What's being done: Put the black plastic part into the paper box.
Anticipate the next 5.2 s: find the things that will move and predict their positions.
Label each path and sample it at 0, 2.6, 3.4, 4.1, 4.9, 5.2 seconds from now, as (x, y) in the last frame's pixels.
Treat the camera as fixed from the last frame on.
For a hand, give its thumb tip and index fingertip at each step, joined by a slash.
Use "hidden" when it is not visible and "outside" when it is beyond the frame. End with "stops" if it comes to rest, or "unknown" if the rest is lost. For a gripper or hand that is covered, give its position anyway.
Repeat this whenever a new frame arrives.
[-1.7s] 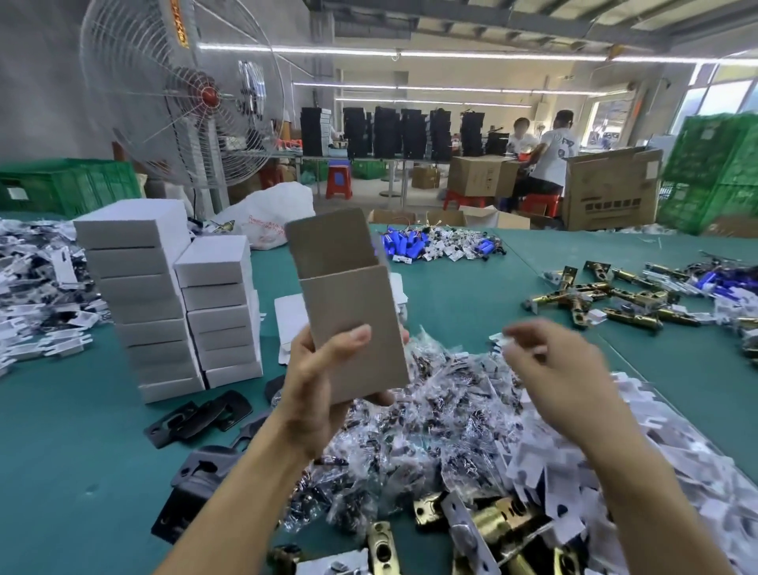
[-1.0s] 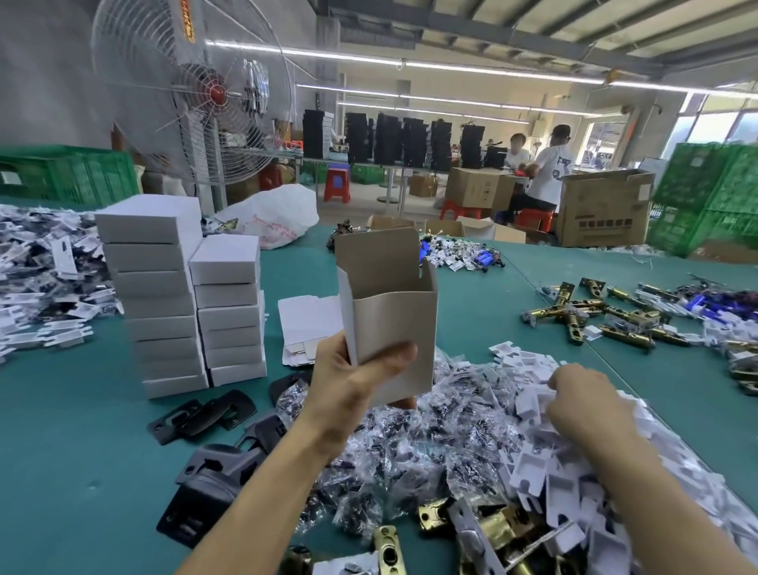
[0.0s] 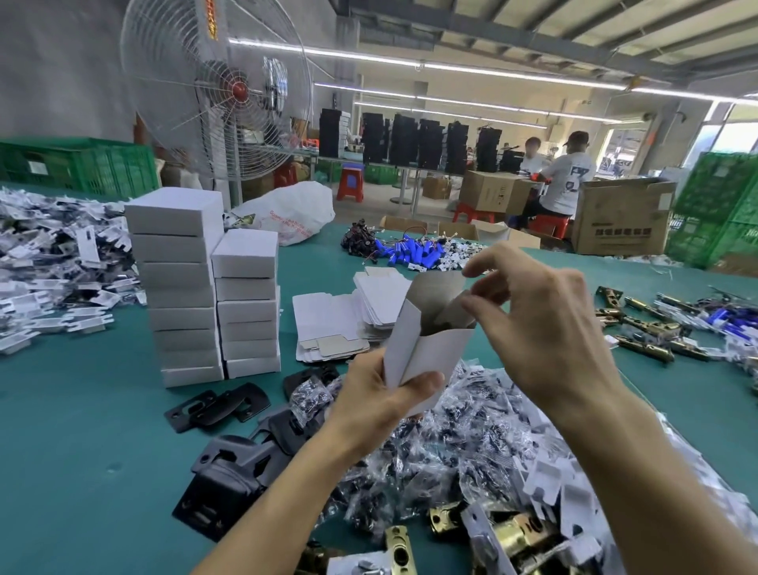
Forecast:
white paper box: (426, 349) (410, 363) (417, 345) (423, 368) (380, 340) (392, 345)
black plastic plate with cutout: hidden (384, 303) (436, 292) hidden hidden hidden
left hand: (442, 378)/(436, 365) (426, 369)/(418, 372) (434, 384)/(422, 355) (436, 386)/(428, 378) (408, 353)/(396, 325) (410, 350)/(406, 331)
right hand: (461, 299)/(463, 275) (392, 284)/(377, 282) (443, 291)/(441, 288) (417, 326)/(402, 332) (454, 381)/(454, 351) (456, 413)/(455, 394)

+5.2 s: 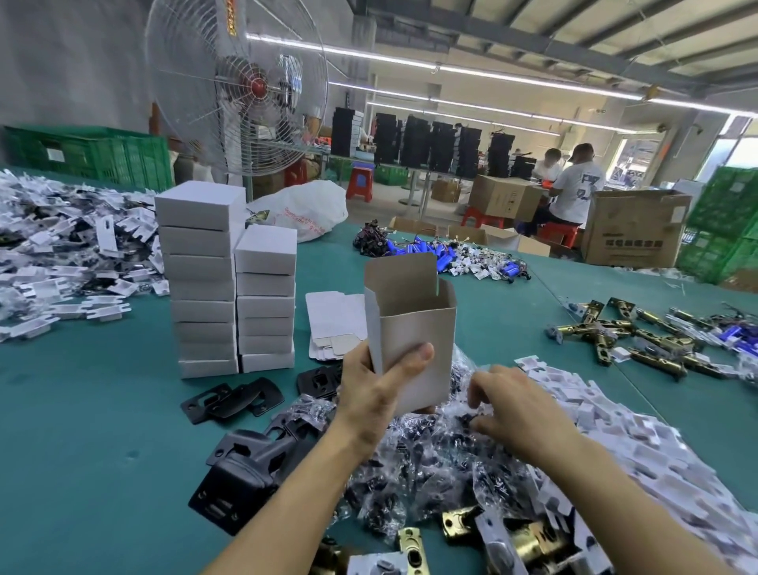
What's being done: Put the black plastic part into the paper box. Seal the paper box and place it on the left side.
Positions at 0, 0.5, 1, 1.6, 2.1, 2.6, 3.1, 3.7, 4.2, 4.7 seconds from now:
white paper box: (412, 347) (430, 365) (441, 384) (446, 392) (452, 405) (449, 422) (449, 428) (447, 428) (441, 430) (459, 385)
left hand: (431, 353)/(426, 334) (447, 375)/(438, 363) (460, 388)/(457, 391) (458, 403)/(459, 398) (466, 399)/(469, 385) (464, 390)/(447, 359) (457, 391)/(431, 374) (454, 396)/(439, 349) (440, 381)/(440, 377) (467, 406)/(435, 338)
right hand: (469, 418)/(468, 399) (494, 324)/(495, 307) (442, 339)/(422, 332) (444, 377)/(438, 370) (479, 390)/(467, 362) (481, 393)/(451, 380) (474, 377)/(463, 366) (471, 381)/(474, 369) (460, 391)/(455, 381) (491, 375)/(494, 350)

